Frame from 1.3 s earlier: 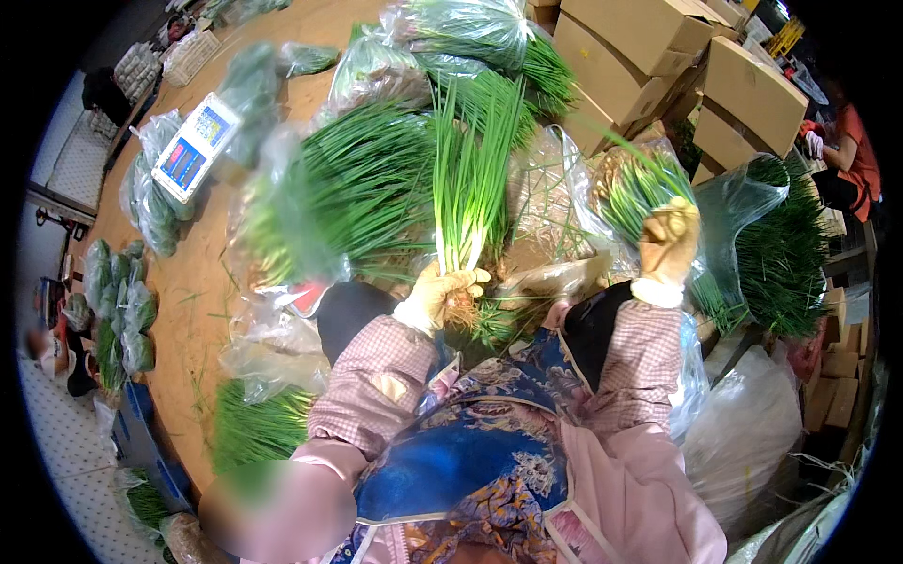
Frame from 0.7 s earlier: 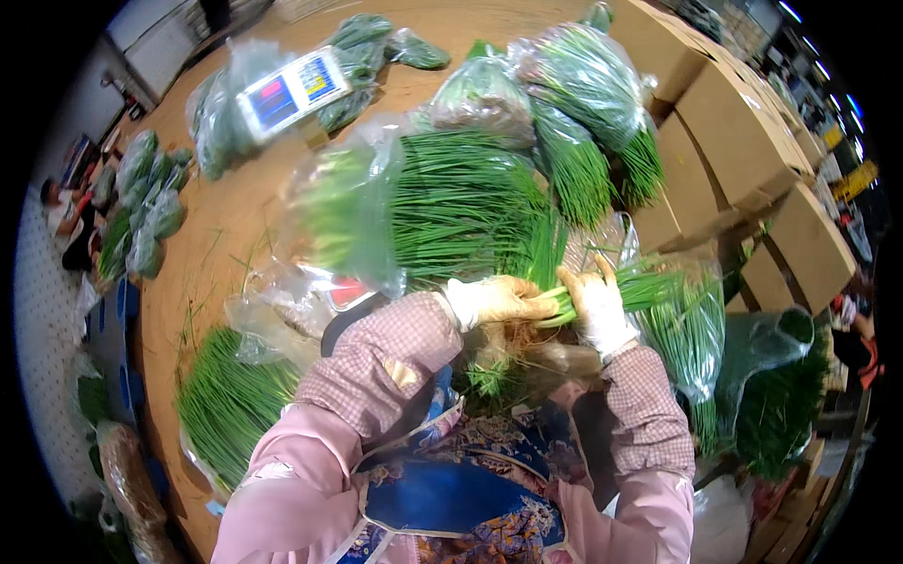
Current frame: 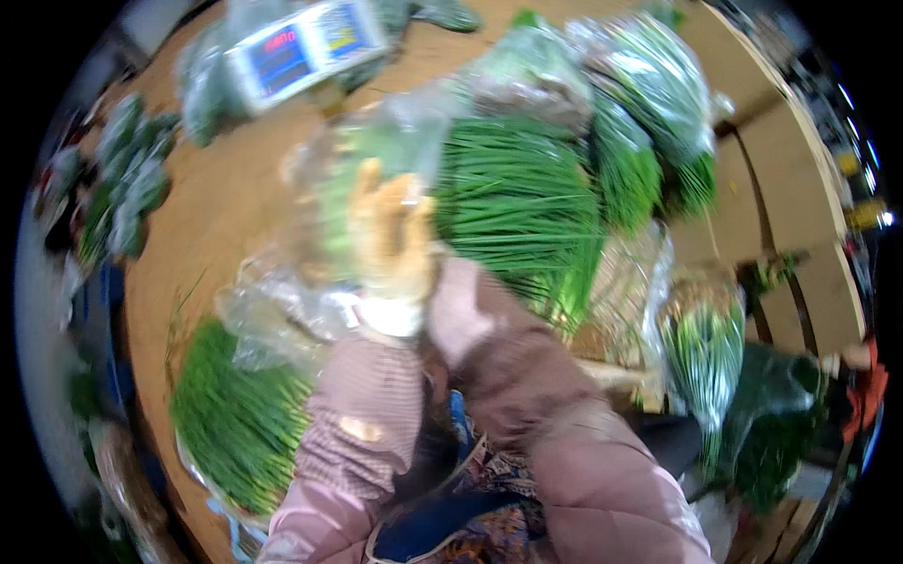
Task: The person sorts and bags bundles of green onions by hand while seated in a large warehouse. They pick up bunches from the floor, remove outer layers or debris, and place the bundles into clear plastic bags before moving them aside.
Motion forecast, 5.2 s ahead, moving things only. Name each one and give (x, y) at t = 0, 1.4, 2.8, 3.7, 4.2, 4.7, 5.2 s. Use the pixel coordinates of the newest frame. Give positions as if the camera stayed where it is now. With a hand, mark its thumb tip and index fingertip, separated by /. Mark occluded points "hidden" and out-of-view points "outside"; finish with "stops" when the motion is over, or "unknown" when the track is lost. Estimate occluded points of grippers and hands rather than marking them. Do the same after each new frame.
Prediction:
bunch of green onions: hidden (570, 284) (610, 259) (592, 320) (624, 331) (629, 331) (485, 157)
left hand: (426, 206)/(414, 184) (572, 364)/(591, 348) (592, 322)/(581, 310) (582, 390)/(593, 367) (590, 422)/(602, 400) (551, 243)/(521, 171) (432, 173)/(430, 145)
right hand: (425, 216)/(407, 196) (553, 335)/(556, 336) (551, 381)/(564, 330) (708, 394)/(732, 387) (630, 426)/(640, 406) (635, 330)/(632, 309) (472, 139)/(455, 128)

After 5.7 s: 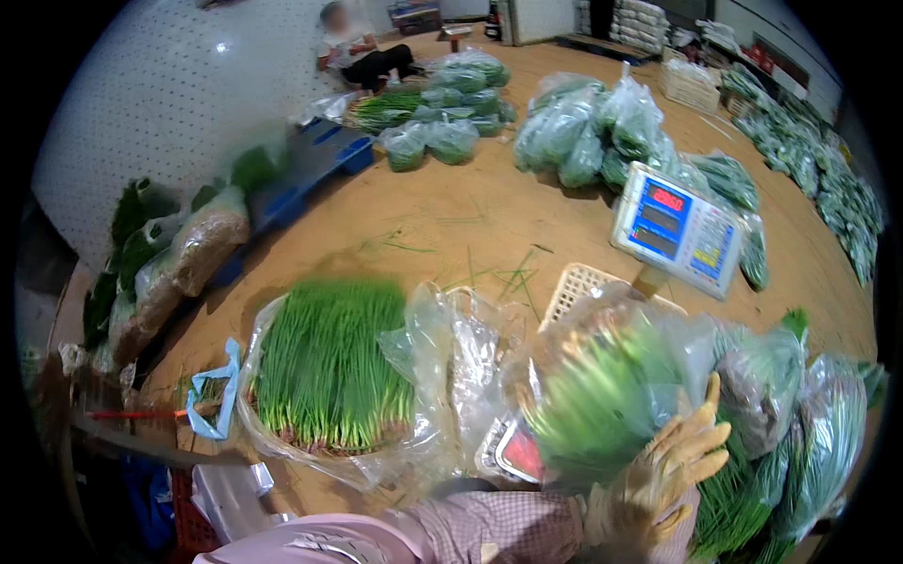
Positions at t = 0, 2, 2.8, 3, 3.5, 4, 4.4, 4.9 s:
left hand: (688, 494)/(712, 464) outside outside outside outside outside outside outside
right hand: (692, 435)/(702, 412) outside outside outside outside outside outside outside

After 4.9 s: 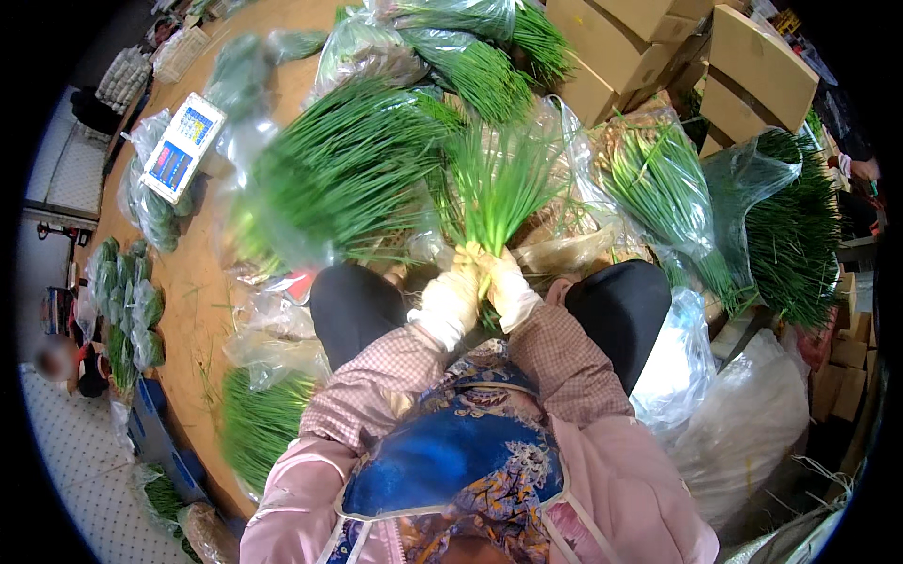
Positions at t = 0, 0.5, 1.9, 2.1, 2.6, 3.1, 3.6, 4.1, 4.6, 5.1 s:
bunch of green onions: (497, 204) (493, 217) (357, 122) (263, 152) (266, 149) hidden hidden hidden hidden hidden
bunch of green onions: hidden hidden hidden hidden hidden (463, 176) (480, 159) (474, 163) (441, 177) (448, 204)
left hand: (486, 295)/(476, 264) (491, 277)/(498, 275) (261, 190)/(245, 182) (251, 189)/(237, 177) (273, 200)/(248, 173) (436, 249)/(443, 225) (454, 226)/(461, 206) (470, 214)/(460, 214) (461, 222)/(475, 212) (481, 266)/(477, 258)
right hand: (473, 249)/(472, 238) (491, 253)/(460, 244) (401, 133)/(386, 126) (301, 179)/(287, 174) (369, 160)/(370, 141) (471, 218)/(485, 214) (487, 183)/(485, 182) (466, 212)/(472, 200) (511, 212)/(514, 202) (469, 264)/(480, 256)

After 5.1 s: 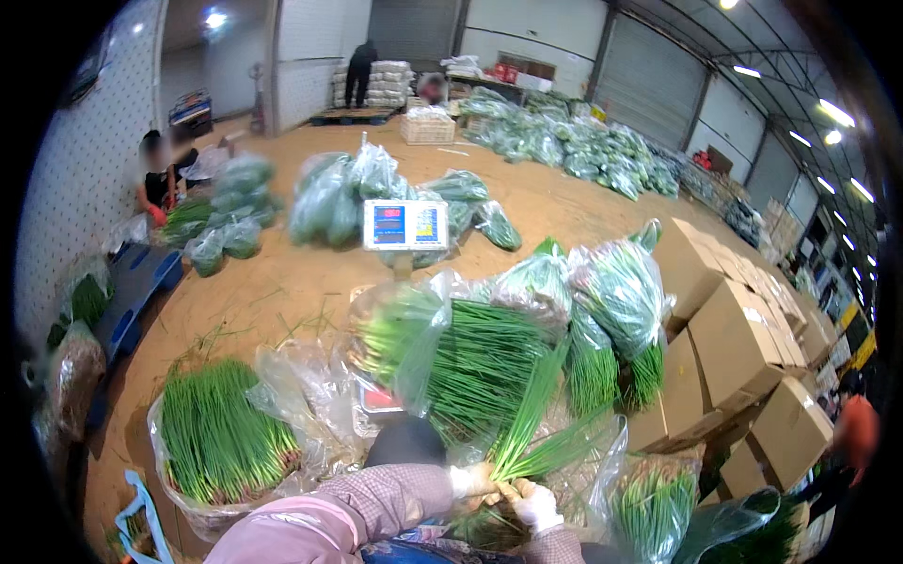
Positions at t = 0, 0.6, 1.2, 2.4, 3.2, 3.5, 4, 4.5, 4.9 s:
bunch of green onions: (525, 444) (555, 435) (560, 413) (528, 419) (532, 425) (552, 468) (546, 453) (557, 383) (415, 323)
left hand: (513, 495)/(512, 489) (530, 467)/(533, 457) (542, 470)/(542, 465) (518, 457)/(529, 447) (515, 470)/(515, 467) (509, 505)/(516, 493) (506, 470)/(514, 465) (448, 345)/(433, 301) (444, 320)/(444, 309)
right hand: (505, 488)/(513, 489) (522, 494)/(534, 504) (567, 453)/(586, 426) (540, 442)/(537, 449) (535, 458)/(529, 450) (531, 472)/(531, 465) (515, 472)/(525, 434) (560, 395)/(553, 368) (434, 358)/(431, 346)

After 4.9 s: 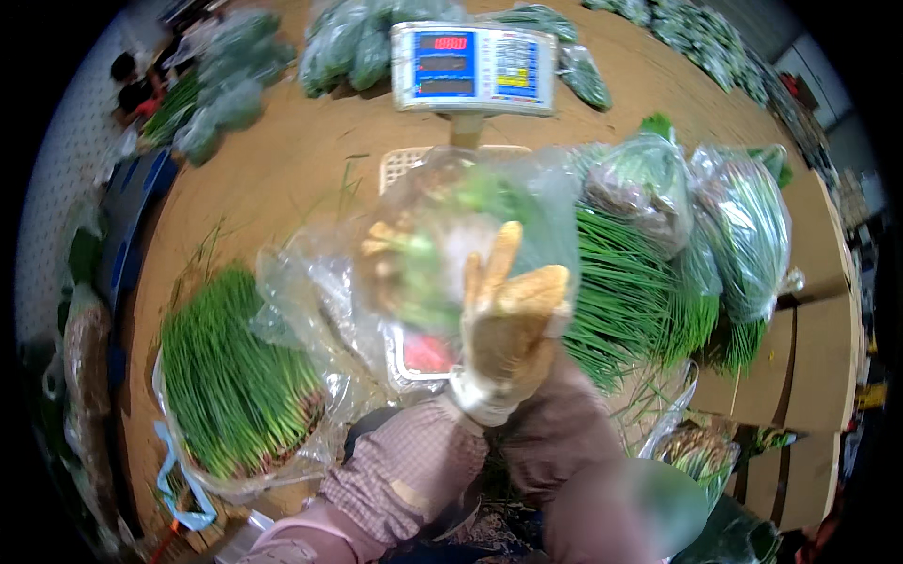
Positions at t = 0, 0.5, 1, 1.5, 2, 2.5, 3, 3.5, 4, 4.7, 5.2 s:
bunch of green onions: hidden hidden (562, 344) (593, 368) (623, 408) (606, 404) (606, 424) (589, 413) (630, 425) (611, 422) (614, 406)
empty clear plastic bag: hidden hidden hidden (550, 398) (604, 396) (576, 406) (606, 391) hidden hidden hidden hidden
left hand: (558, 305)/(563, 283) (598, 488)/(623, 476) (582, 500)/(591, 487) (578, 491)/(590, 478) (564, 457)/(582, 430) (538, 458)/(531, 442) (588, 438)/(576, 432) (559, 447)/(559, 446) (592, 485)/(602, 457) (590, 473)/(595, 462) (596, 460)/(600, 452)
right hand: (518, 341)/(514, 318) (640, 403)/(652, 390) (521, 388)/(543, 380) (572, 402)/(572, 397) (612, 434)/(610, 424) (597, 420)/(591, 415) (615, 439)/(602, 428) (607, 449)/(597, 444) (616, 451)/(608, 447) (595, 496)/(572, 487) (632, 500)/(626, 495)

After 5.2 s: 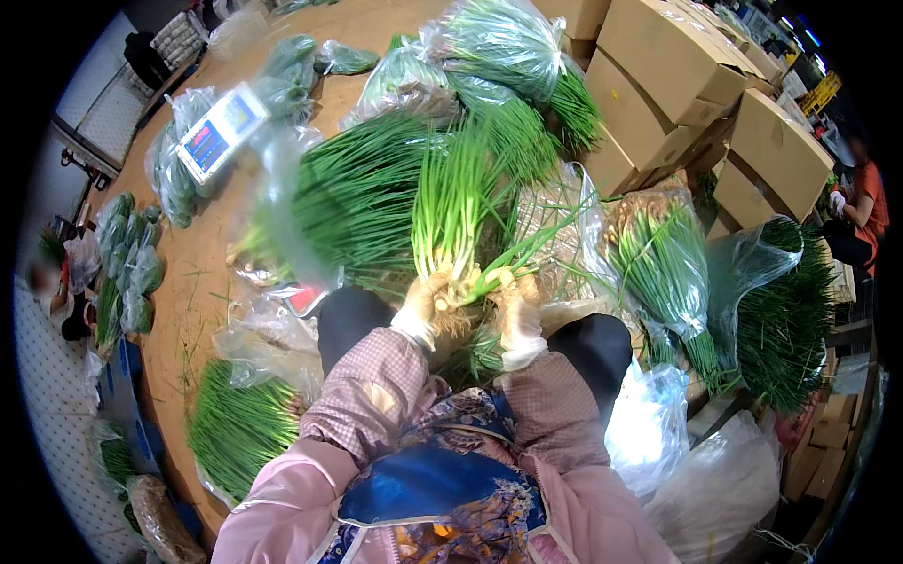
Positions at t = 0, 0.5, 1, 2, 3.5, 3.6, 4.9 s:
bunch of green onions: (451, 226) (446, 233) (443, 232) (446, 240) (447, 239) (452, 238) (437, 257)
left hand: (448, 267)/(456, 262) (449, 268)/(456, 260) (448, 268)/(446, 255) (456, 287)/(448, 269) (456, 277)/(462, 271) (460, 282)/(465, 273) (427, 281)/(447, 280)
right hand: (503, 271)/(495, 272) (548, 276)/(531, 270) (447, 327)/(449, 321) (455, 252)/(463, 236) (450, 300)/(464, 277) (455, 302)/(467, 279) (482, 290)/(475, 290)

